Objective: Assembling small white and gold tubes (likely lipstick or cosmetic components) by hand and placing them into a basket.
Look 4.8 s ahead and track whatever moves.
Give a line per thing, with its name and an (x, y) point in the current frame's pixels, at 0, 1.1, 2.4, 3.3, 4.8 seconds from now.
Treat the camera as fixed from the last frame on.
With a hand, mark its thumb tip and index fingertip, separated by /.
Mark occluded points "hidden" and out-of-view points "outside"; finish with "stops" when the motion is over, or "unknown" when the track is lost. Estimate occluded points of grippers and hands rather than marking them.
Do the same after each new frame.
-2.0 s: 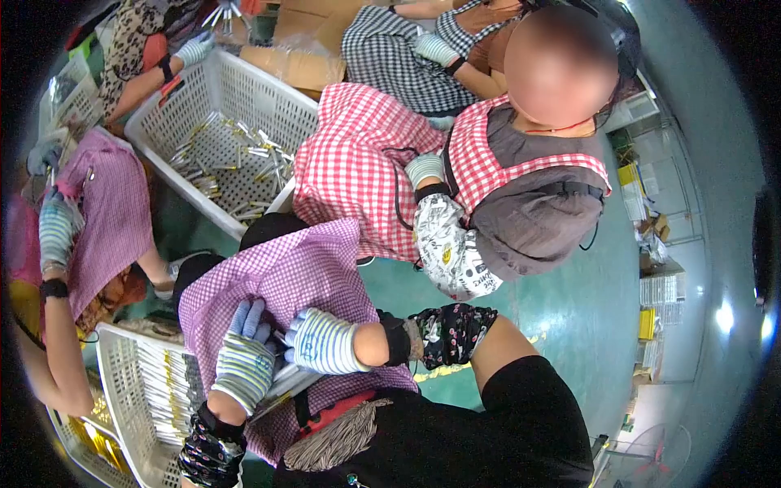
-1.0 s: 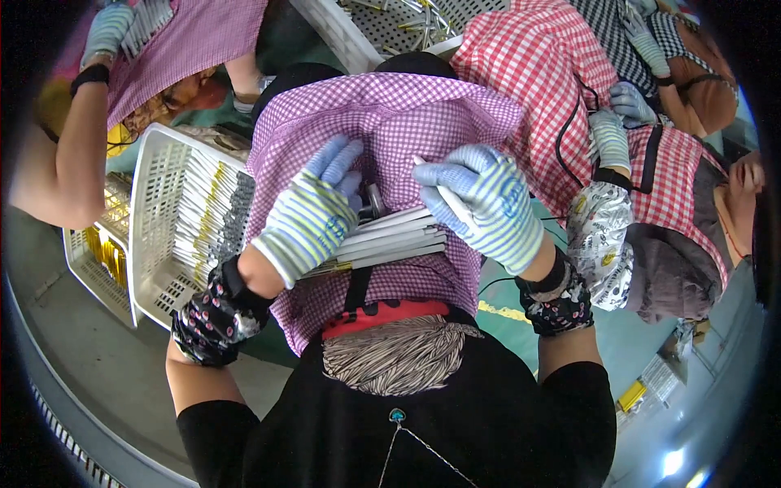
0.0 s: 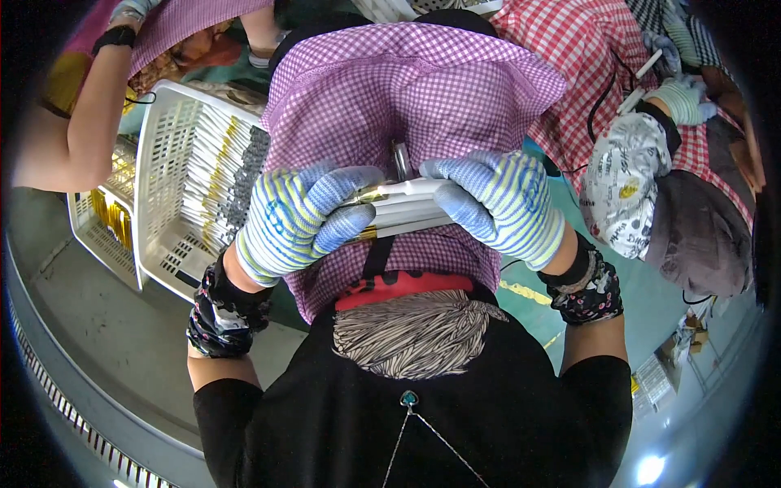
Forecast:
white tube: (422, 187) (415, 242) hidden hidden hidden
clear cap with gold band: (360, 195) (359, 247) hidden hidden hidden
white tube: hidden hidden hidden (378, 157) (410, 206)
clear cap with gold band: hidden hidden hidden (330, 158) (355, 214)
left hand: (370, 216)/(370, 180) (350, 259)/(362, 226) (361, 187)/(370, 167) (284, 180)/(290, 150) (357, 227)/(360, 197)
right hand: (434, 200)/(431, 166) (423, 212)/(417, 187) (398, 206)/(393, 190) (372, 206)/(368, 207) (424, 210)/(403, 175)

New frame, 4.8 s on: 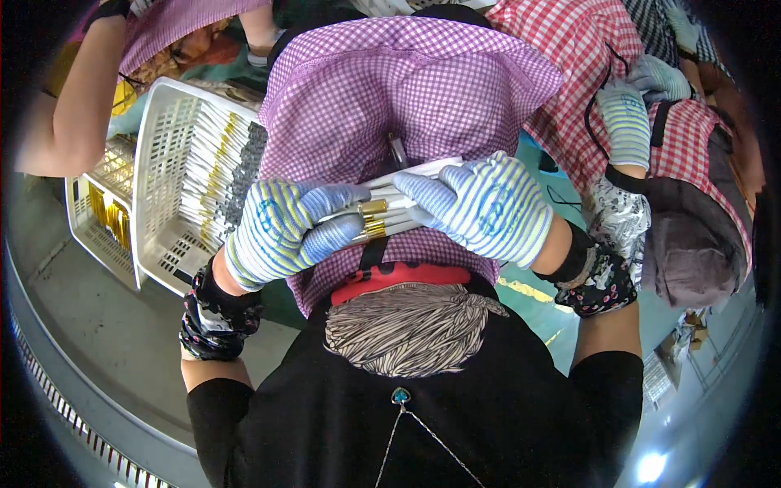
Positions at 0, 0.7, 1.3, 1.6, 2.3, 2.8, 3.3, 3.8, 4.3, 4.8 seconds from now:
white tube: (411, 203) (416, 221) hidden hidden hidden hidden hidden hidden hidden hidden
clear cap with gold band: (354, 211) (352, 228) hidden hidden hidden hidden hidden hidden hidden hidden
white tube: hidden hidden hidden (440, 158) (479, 151) (442, 172) (437, 224) (426, 236) stops
clear cap with gold band: hidden (395, 139) hidden hidden (388, 169) (355, 176) (368, 233) (347, 240) stops
white tube: hidden hidden hidden (518, 153) (572, 116) (493, 152) (424, 187) (424, 187) (433, 188) (465, 151)
clear cap with gold band: hidden hidden hidden hidden (394, 150) (394, 150) (394, 150) (394, 150) (379, 151) (358, 152)
left hand: (356, 224)/(359, 193) (329, 243)/(342, 215) (400, 150)/(403, 142) (383, 152)/(381, 136) (366, 192)/(363, 169) (335, 193)/(336, 165) (352, 252)/(358, 221) (324, 263)/(338, 229) (395, 163)/(399, 152) (371, 172)/(378, 152)
right hand: (425, 207)/(404, 171) (426, 183)/(411, 154) (464, 180)/(452, 156) (481, 168)/(480, 147) (502, 121)/(477, 115) (470, 176)/(471, 154) (446, 231)/(469, 211) (448, 195)/(437, 167) (470, 187)/(465, 170) (490, 178)/(489, 160)

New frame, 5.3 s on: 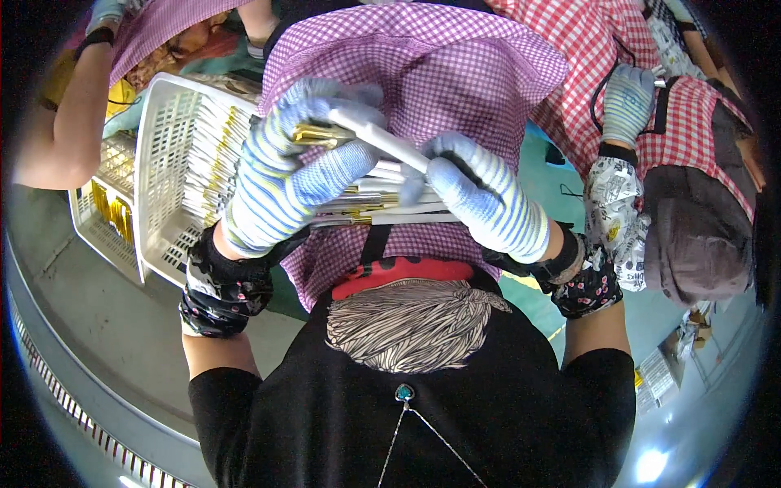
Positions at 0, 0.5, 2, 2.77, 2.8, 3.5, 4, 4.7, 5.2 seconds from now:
white tube: (388, 143) (402, 162) (413, 222) hidden hidden hidden hidden hidden hidden
clear cap with gold band: (317, 135) (334, 166) hidden hidden hidden hidden hidden hidden hidden
bundle of capped white and gold tubes: hidden hidden (394, 207) (328, 166) (322, 166) (303, 197) (307, 237) (227, 191) (238, 166)
left hand: (364, 153)/(365, 113) (343, 182)/(346, 144) (332, 214)/(344, 183) (357, 271)/(373, 211) (363, 271)/(379, 216) (169, 111)/(268, 52) (249, 186)/(253, 156) (206, 213)/(204, 210) (203, 176)/(195, 166)
right hand: (431, 182)/(408, 167) (443, 172)/(440, 148) (458, 213)/(447, 188) (296, 175)/(272, 119) (276, 164)/(263, 122) (288, 191)/(283, 182) (290, 229)/(278, 210) (237, 131)/(244, 122) (221, 150)/(225, 104)

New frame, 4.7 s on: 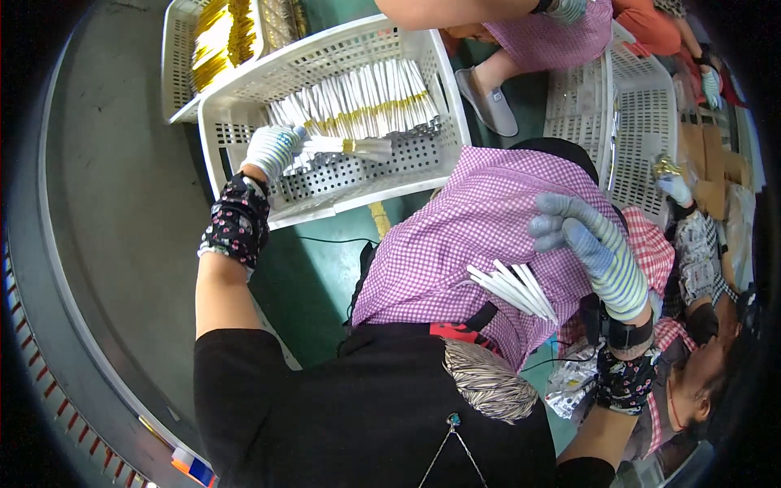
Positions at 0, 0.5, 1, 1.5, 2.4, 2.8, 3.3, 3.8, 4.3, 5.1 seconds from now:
bundle of capped white and gold tubes: (332, 145) (394, 153) (412, 214) (432, 149) (305, 109) hidden hidden hidden hidden hidden
handful of clear and gold caps: hidden hidden hidden hidden hidden hidden (578, 173) (578, 173) (555, 177) (521, 181)
left hand: (297, 141)/(296, 136) (355, 123)/(364, 111) (385, 121)/(393, 112) (388, 129)/(378, 86) (328, 115)/(314, 114) (329, 135)/(327, 129) (428, 101)/(431, 84) (542, 218)/(555, 173) (541, 214)/(553, 181) unknown
right hand: (564, 225)/(539, 201) (532, 207)/(528, 166) (420, 264)/(415, 248) (408, 198)/(405, 191) (559, 228)/(535, 204) (638, 213)/(619, 191) (619, 149)/(619, 147) (578, 145)/(587, 151) (541, 165)/(550, 161) (525, 173)/(527, 170)

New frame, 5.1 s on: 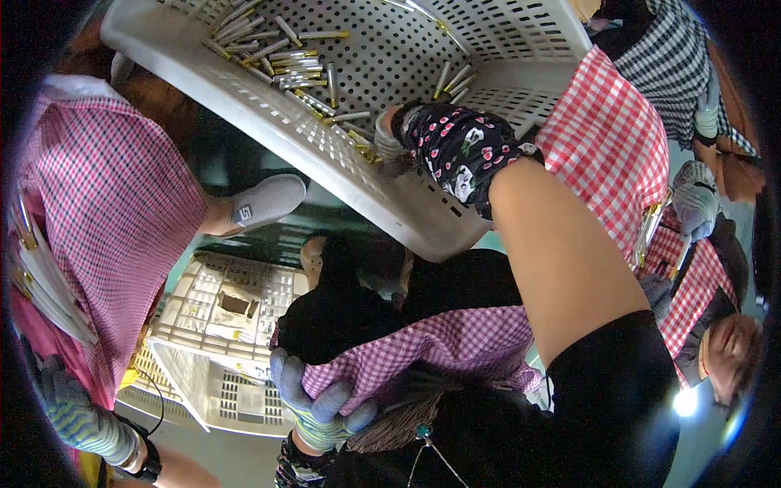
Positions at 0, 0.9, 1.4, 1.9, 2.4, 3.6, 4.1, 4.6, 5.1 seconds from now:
handful of clear and gold caps: (386, 149) (399, 282) (409, 402) (414, 372) (414, 372) (414, 372) (414, 372) hidden hidden
handful of clear and gold caps: hidden hidden hidden hidden (372, 123) (454, 106) (408, 407) (421, 412) (435, 417)
right hand: (386, 116)/(382, 118) (532, 380)/(488, 406) (425, 414)/(395, 386) (433, 405)/(408, 356) (365, 67)/(362, 60) (404, 113)/(375, 104) (408, 404)/(379, 395) (434, 475)/(407, 465) (468, 381)/(473, 361)

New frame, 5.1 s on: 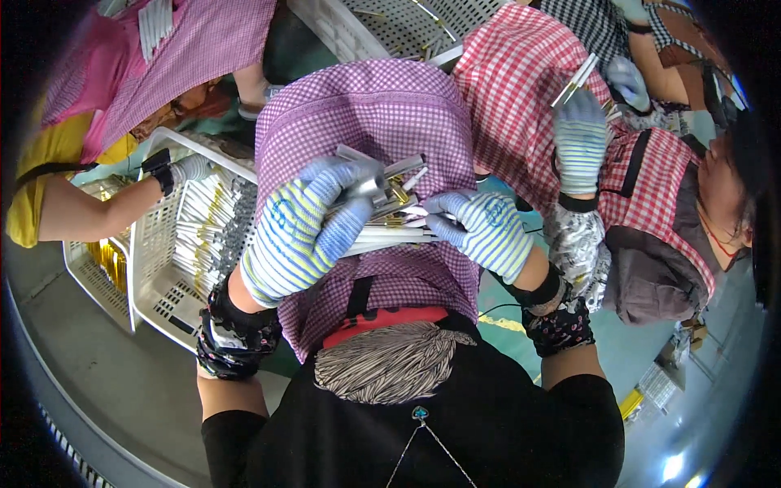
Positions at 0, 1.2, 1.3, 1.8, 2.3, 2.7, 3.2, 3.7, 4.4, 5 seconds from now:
white tube: (421, 211) (410, 179) (407, 188) (393, 247) (390, 277) (396, 248) stops
clear cap with gold band: (361, 192) (338, 190) (339, 197) (339, 255) (349, 283) (334, 255) (334, 255) (334, 255) hidden hidden
white tube: hidden hidden hidden (411, 176) (411, 176) (411, 176) (430, 170) (460, 162) (435, 205) (400, 196)
clear cap with gold band: hidden hidden hidden hidden hidden hidden hidden (324, 187) (363, 212) (344, 209)
left hand: (362, 214)/(368, 181) (340, 210)/(341, 169) (335, 217)/(338, 177) (336, 275)/(341, 243) (345, 298)/(349, 270) (333, 260)/(341, 231) (376, 186)/(371, 168) (333, 203)/(320, 189) (376, 232)/(364, 198) (360, 223)/(357, 185)
right hand: (428, 231)/(434, 203) (423, 186)/(425, 160) (422, 194)/(425, 167) (410, 251)/(416, 222) (406, 272)/(404, 259) (419, 182)/(429, 159) (416, 207)/(433, 185) (461, 174)/(472, 164) (432, 208)/(444, 183) (414, 205)/(405, 177)

